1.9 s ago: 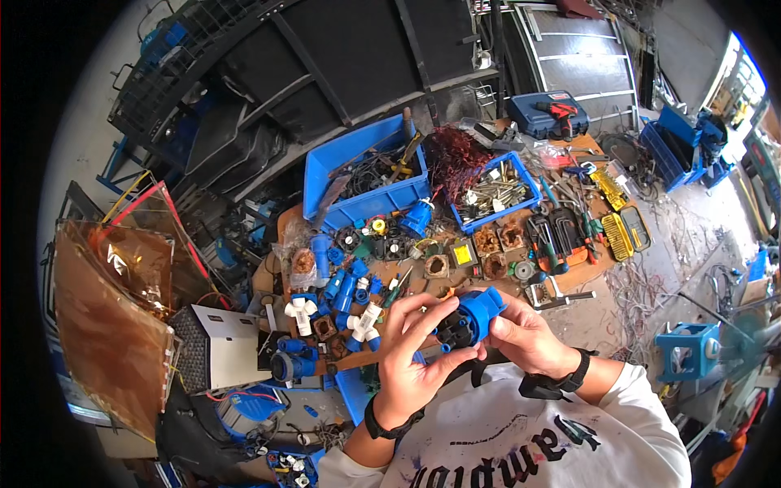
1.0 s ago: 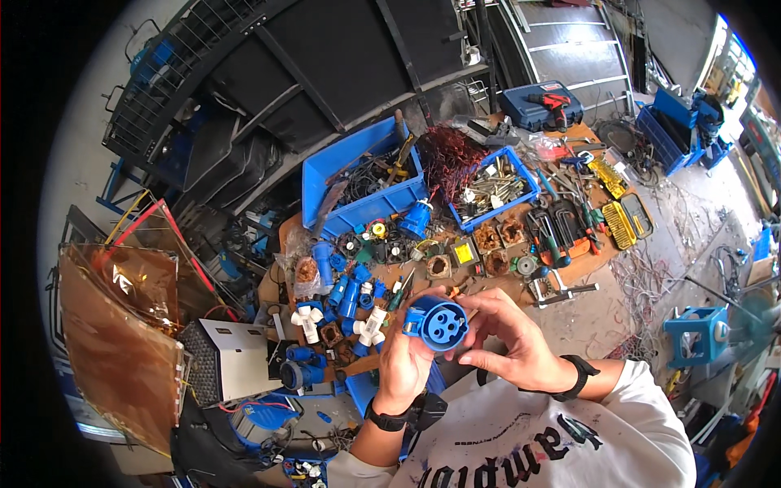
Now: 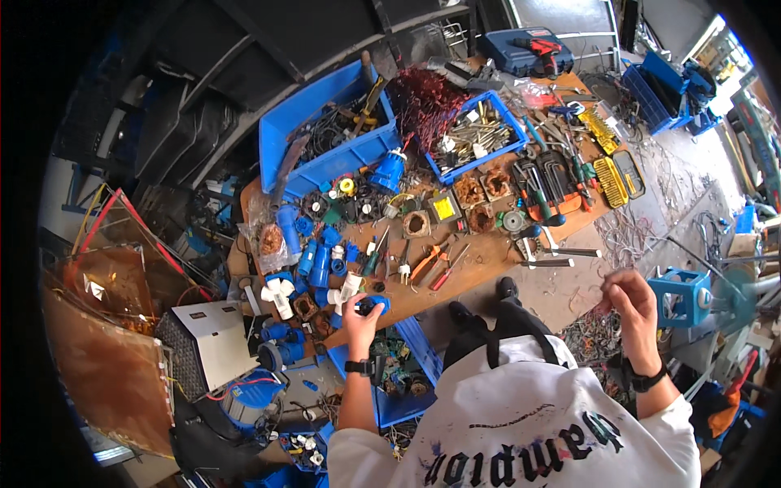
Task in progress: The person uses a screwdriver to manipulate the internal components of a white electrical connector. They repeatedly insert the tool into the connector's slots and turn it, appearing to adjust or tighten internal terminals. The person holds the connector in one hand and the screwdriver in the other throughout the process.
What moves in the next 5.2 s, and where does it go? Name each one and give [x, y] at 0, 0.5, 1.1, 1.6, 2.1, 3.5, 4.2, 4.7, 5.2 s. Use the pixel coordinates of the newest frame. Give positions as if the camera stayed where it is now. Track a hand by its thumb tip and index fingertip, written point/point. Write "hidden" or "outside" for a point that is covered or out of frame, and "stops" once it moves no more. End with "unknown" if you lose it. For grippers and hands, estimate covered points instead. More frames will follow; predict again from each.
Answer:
blue round industrial socket: [372, 305] [397, 302] [400, 297] [396, 296] stops
white pin connector with grey cable stub: [404, 270] [404, 270] [404, 270] [404, 270] [404, 270] [404, 270] [405, 271] [379, 269] [442, 288]
left hand: [381, 305]/[363, 296] [405, 302]/[390, 296] [411, 300]/[389, 288] [405, 302]/[386, 291] [416, 307]/[406, 301] [396, 294]/[388, 289] [411, 275]/[401, 265] [387, 271]/[381, 272] [445, 289]/[440, 282]
right hand: [612, 289]/[608, 286] [618, 301]/[616, 300] [603, 305]/[602, 304] [613, 312]/[611, 311] [623, 280]/[622, 281] [513, 296]/[513, 294] [537, 333]/[535, 332] [544, 325]/[542, 325] [542, 327]/[540, 325]

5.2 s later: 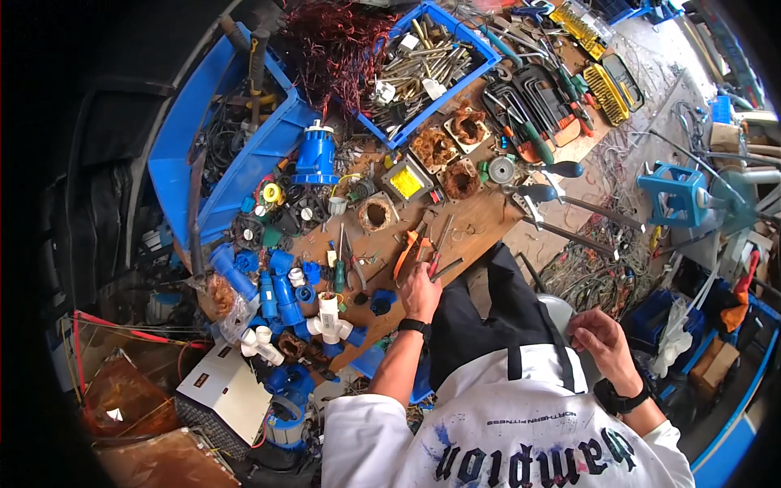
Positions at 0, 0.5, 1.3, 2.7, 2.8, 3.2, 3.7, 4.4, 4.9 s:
white pin connector with grey cable stub: [433, 277] [436, 271] [439, 460] outside outside outside outside outside outside
red-handled screwdriver: [437, 251] [439, 254] [463, 430] [711, 376] [709, 382] [706, 374] [715, 369] [713, 365] [693, 373]
left hand: [436, 275]/[428, 269] [438, 272]/[428, 269] [445, 437]/[472, 405] outside outside outside outside outside outside
right hand: [579, 331]/[575, 326] [596, 328]/[593, 323] [494, 454]/[496, 412] [766, 373]/[757, 340] [760, 381]/[752, 346] [753, 372]/[745, 339] [757, 366]/[750, 337] [750, 363]/[747, 335] [716, 376]/[724, 350]

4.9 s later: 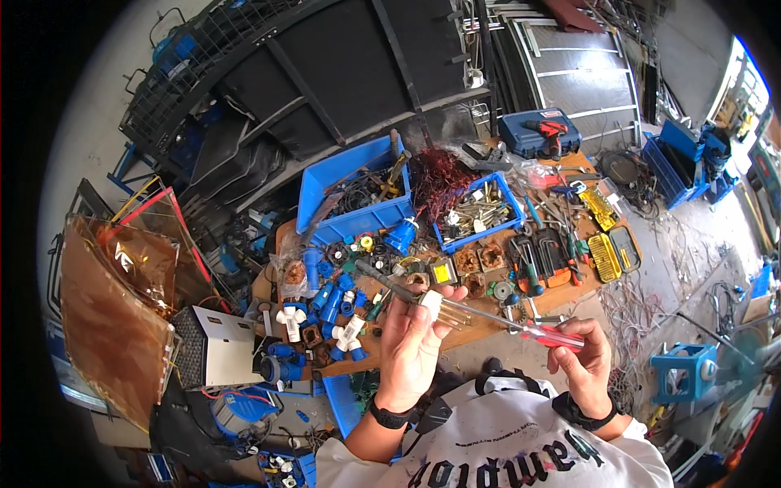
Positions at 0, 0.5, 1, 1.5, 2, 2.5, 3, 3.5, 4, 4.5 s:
white pin connector with grey cable stub: [427, 304] [426, 308] [433, 311] [438, 314] [436, 311] [427, 306] [424, 297] [454, 317] [503, 331] [507, 329]
red-handled screwdriver: [524, 328] [509, 337] [516, 338] [519, 342] [515, 342] [541, 318] [536, 322] [535, 337] [531, 308] [533, 308]
left hand: [421, 308]/[426, 284] [423, 315]/[423, 289] [429, 321]/[430, 294] [434, 325]/[436, 296] [431, 319]/[437, 290] [415, 305]/[429, 287] [441, 307]/[433, 271] [473, 336]/[462, 294] [514, 355]/[504, 308] [518, 350]/[508, 307]
right hand: [556, 350]/[562, 332] [535, 353]/[525, 336] [531, 356]/[533, 340] [530, 363]/[535, 336] [538, 359]/[535, 341] [542, 351]/[545, 332] [540, 352]/[540, 334] [532, 368]/[540, 355] [521, 341]/[519, 329] [523, 339]/[526, 332]

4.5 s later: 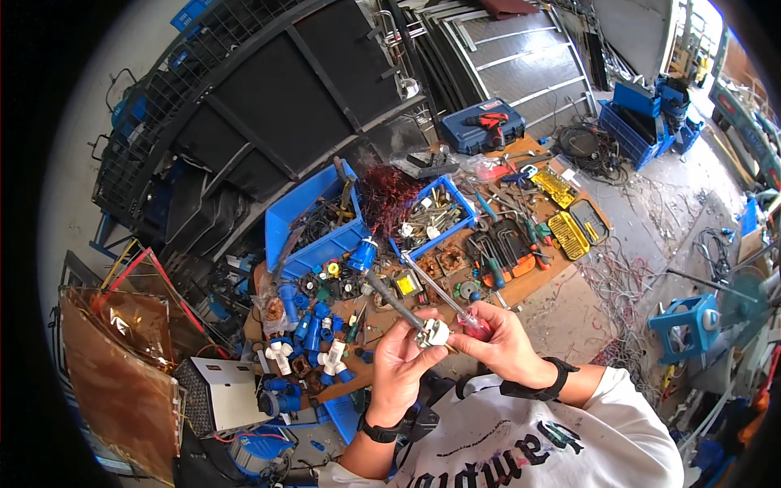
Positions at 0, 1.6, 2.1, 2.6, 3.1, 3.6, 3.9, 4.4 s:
white pin connector with grey cable stub: [432, 333] [426, 344] [399, 350] [344, 353] [326, 356] [310, 354] [315, 354] [310, 359]
red-handled screwdriver: [456, 309] [440, 319] [410, 325] [357, 333] [339, 339] [328, 339] [321, 339] [318, 344]
left hand: [446, 352]/[430, 311] [442, 362]/[423, 324] [413, 366]/[395, 333] [354, 367]/[341, 338] [333, 371]/[326, 342] [318, 372]/[312, 341] [323, 371]/[314, 341] [318, 376]/[307, 347]
right hand: [450, 340]/[456, 333] [447, 347]/[448, 340] [417, 350]/[421, 343] [360, 355]/[367, 351] [338, 362]/[347, 357] [329, 359]/[339, 356] [323, 361]/[335, 358] [320, 364]/[329, 357]

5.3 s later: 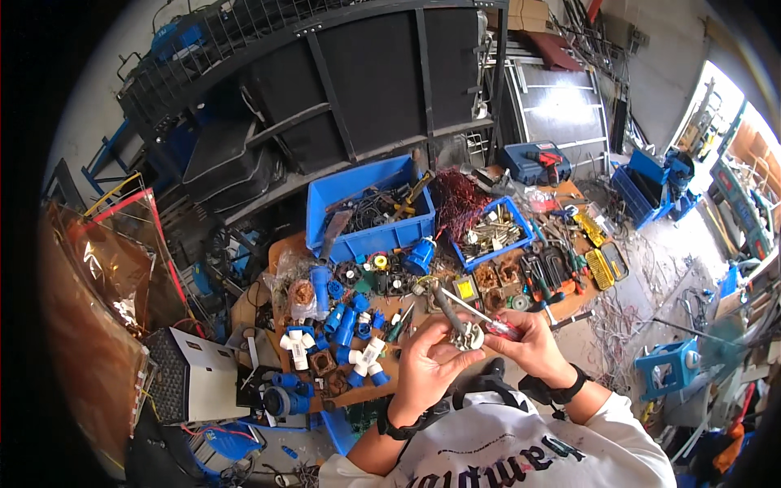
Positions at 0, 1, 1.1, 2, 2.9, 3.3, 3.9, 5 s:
white pin connector with grey cable stub: [467, 335] [465, 322] [461, 318] [429, 321] [447, 337] [421, 334] [454, 330] [550, 298]
red-handled screwdriver: [483, 317] [486, 297] [485, 297] [473, 317] [483, 316] [501, 331] [526, 353] [608, 320]
left hand: [480, 353]/[470, 322] [467, 337]/[467, 307] [455, 328]/[464, 305] [426, 337]/[433, 301] [466, 360]/[447, 316] [439, 355]/[421, 314] [464, 344]/[460, 313] [564, 307]/[546, 286]
right hand: [484, 342]/[490, 338] [483, 330]/[481, 331] [484, 327]/[480, 326] [476, 343]/[478, 343] [484, 346]/[483, 340] [515, 359]/[510, 343] [553, 371]/[540, 352] [626, 341]/[619, 313]

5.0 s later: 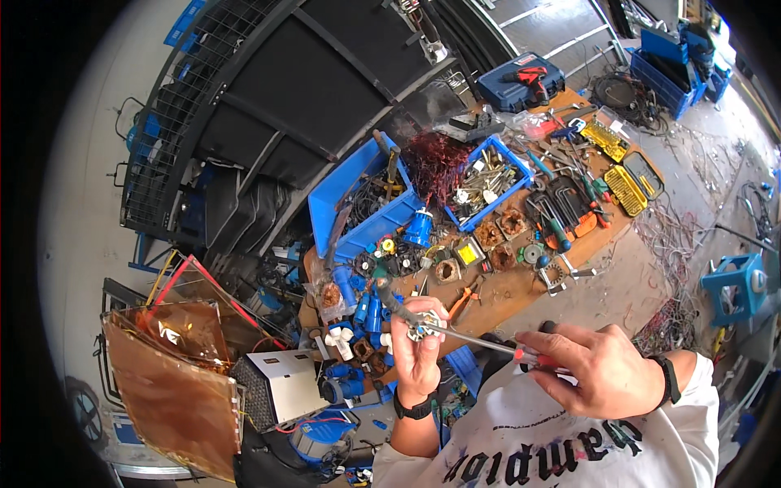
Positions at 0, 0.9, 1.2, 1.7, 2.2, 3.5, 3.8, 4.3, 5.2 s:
white pin connector with grey cable stub: [422, 325] [426, 337] [421, 337] [421, 330] [423, 330] [422, 333] [423, 334] [420, 334] [420, 352]
red-handled screwdriver: [508, 350] [510, 362] [506, 362] [503, 354] [512, 343] [515, 364] [517, 360] [515, 356] [498, 367]
left hand: [436, 337]/[429, 305] [433, 350]/[425, 316] [428, 347]/[423, 316] [426, 339]/[424, 311] [434, 341]/[431, 312] [422, 347]/[427, 313] [423, 347]/[426, 314] [421, 348]/[425, 313] [420, 361]/[423, 335]
right hand: [542, 378]/[530, 339] [543, 380]/[523, 362] [537, 366]/[512, 373] [533, 377]/[517, 345] [544, 365]/[534, 336] [548, 398]/[557, 358] [551, 384]/[553, 380] [548, 391]/[548, 370] [531, 402]/[541, 361]

